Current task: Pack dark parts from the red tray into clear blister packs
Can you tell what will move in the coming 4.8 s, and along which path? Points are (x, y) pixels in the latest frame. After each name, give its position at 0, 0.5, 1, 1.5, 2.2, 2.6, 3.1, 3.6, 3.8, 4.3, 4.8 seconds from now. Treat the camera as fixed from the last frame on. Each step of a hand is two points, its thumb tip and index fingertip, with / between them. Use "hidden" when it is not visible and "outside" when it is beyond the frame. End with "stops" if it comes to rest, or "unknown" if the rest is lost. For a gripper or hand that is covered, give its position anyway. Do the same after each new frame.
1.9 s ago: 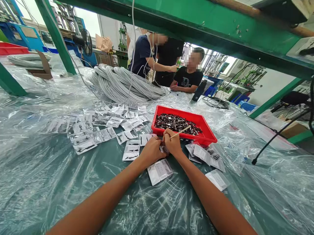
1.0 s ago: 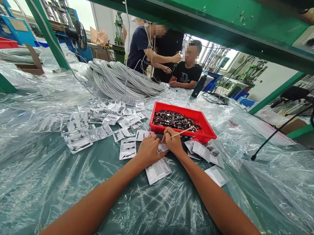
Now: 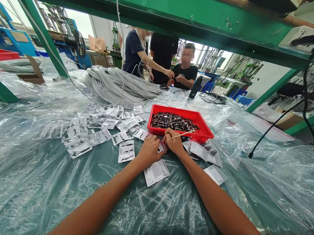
thin wooden stick: (181, 135) (174, 131) (177, 145) (177, 148) (177, 147) (166, 153) (182, 147) (173, 155) (170, 158) (174, 158) (168, 157)
left hand: (165, 152)/(160, 144) (165, 151)/(161, 146) (162, 180)/(159, 164) (163, 178)/(159, 164) (163, 178)/(159, 161) (163, 178)/(158, 164) (158, 180)/(153, 163) (156, 180)/(153, 166) stops
right hand: (167, 135)/(167, 138) (167, 139)/(167, 142) (163, 153)/(163, 157) (163, 153)/(162, 158) (163, 154)/(164, 159) (158, 154)/(158, 160) (163, 154)/(163, 158) (157, 157)/(156, 163) (155, 158)/(155, 164) (158, 158)/(157, 164) (156, 160)/(155, 165)

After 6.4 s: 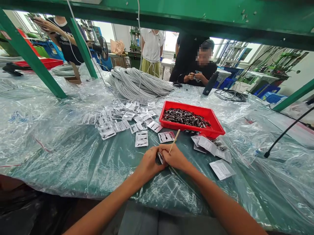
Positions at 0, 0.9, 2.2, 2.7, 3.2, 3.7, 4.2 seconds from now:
thin wooden stick: (173, 144) (190, 144) stops
clear blister pack with white card: (160, 157) (174, 103) (175, 104) (175, 106) (176, 109) (174, 106) (173, 107)
right hand: (164, 150)/(164, 154) (175, 106)/(174, 99) (177, 107)/(176, 100) (176, 106)/(175, 105) (176, 107)/(176, 108) (182, 110)/(179, 105) (175, 110)/(172, 102)

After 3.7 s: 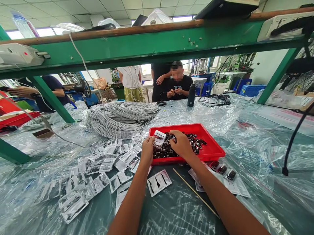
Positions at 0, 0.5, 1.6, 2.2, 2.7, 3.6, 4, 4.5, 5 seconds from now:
clear blister pack with white card: (159, 138) (159, 140) (128, 142) hidden hidden hidden hidden hidden hidden
clear blister pack with white card: (135, 166) (135, 166) (135, 166) (140, 175) (156, 134) (160, 136) (159, 136) (159, 139) (159, 141)
left hand: (157, 136)/(157, 138) (159, 136)/(158, 134) (136, 150)/(137, 148) (137, 175)/(134, 175) (156, 134)/(154, 131) (156, 135)/(155, 133) (160, 134)/(160, 135) (162, 137)/(160, 137) (156, 138)/(156, 139)
right hand: (171, 140)/(166, 134) (162, 143)/(157, 134) (165, 141)/(157, 139) (159, 145)/(151, 143) (159, 138)/(154, 132) (168, 140)/(164, 132) (162, 141)/(158, 133) (163, 142)/(161, 136) (167, 145)/(158, 134)

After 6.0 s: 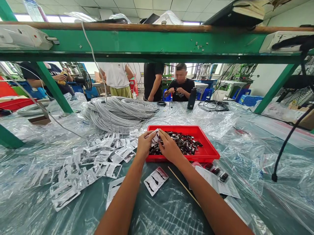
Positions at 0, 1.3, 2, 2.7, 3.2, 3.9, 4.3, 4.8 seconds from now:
clear blister pack with white card: (156, 181) (149, 162) (161, 134) (158, 137) stops
left hand: (158, 133)/(155, 132) (147, 162)/(145, 158) (163, 131)/(161, 131) (158, 130)/(156, 132) (162, 132)/(160, 132) (163, 136)/(161, 136) (157, 131)/(154, 133) (160, 133)/(158, 132)
right hand: (160, 142)/(155, 131) (159, 139)/(153, 139) (160, 136)/(161, 133) (163, 138)/(158, 130) (160, 137)/(160, 131) (162, 138)/(159, 134) (162, 143)/(156, 132) (159, 138)/(158, 133)

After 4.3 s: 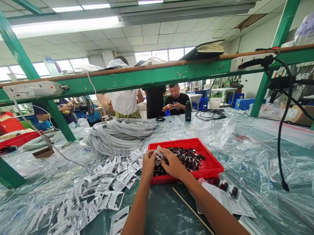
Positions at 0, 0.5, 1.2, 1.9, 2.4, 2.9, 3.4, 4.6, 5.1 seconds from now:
clear blister pack with white card: (159, 153) (159, 155) (135, 152) hidden hidden hidden hidden hidden hidden
clear blister pack with white card: (119, 221) (119, 221) (119, 221) (126, 234) (153, 169) (162, 149) (160, 153) (156, 152) (160, 151)
left hand: (157, 150)/(156, 151) (160, 151)/(159, 150) (138, 150)/(137, 147) outside/(124, 212) (147, 172)/(148, 170) (164, 151)/(161, 150) (166, 157)/(164, 156) (157, 155)/(155, 154) (158, 151)/(157, 150)
right hand: (164, 161)/(157, 151) (160, 157)/(159, 151) (168, 153)/(164, 149) (154, 165)/(149, 165) (154, 161)/(152, 159) (166, 149)/(163, 144) (162, 153)/(163, 155) (168, 159)/(162, 150) (160, 158)/(157, 148)

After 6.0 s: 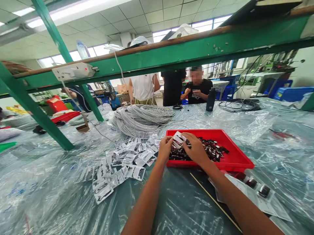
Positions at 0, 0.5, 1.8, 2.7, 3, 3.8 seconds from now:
thin wooden stick: (215, 202) (215, 202) (215, 202) (213, 196) (207, 189) (186, 181)
clear blister pack with white card: hidden hidden (232, 183) (182, 213) (185, 201) (175, 206)
left hand: (174, 138)/(173, 138) (177, 137)/(176, 138) (160, 131)/(160, 128) (177, 229)/(175, 206) (180, 214)/(178, 195) (182, 213)/(177, 200)
right hand: (184, 142)/(180, 135) (181, 144)/(175, 135) (223, 180)/(216, 167) (219, 200)/(211, 196) (206, 197)/(208, 198) (171, 178)/(182, 197)

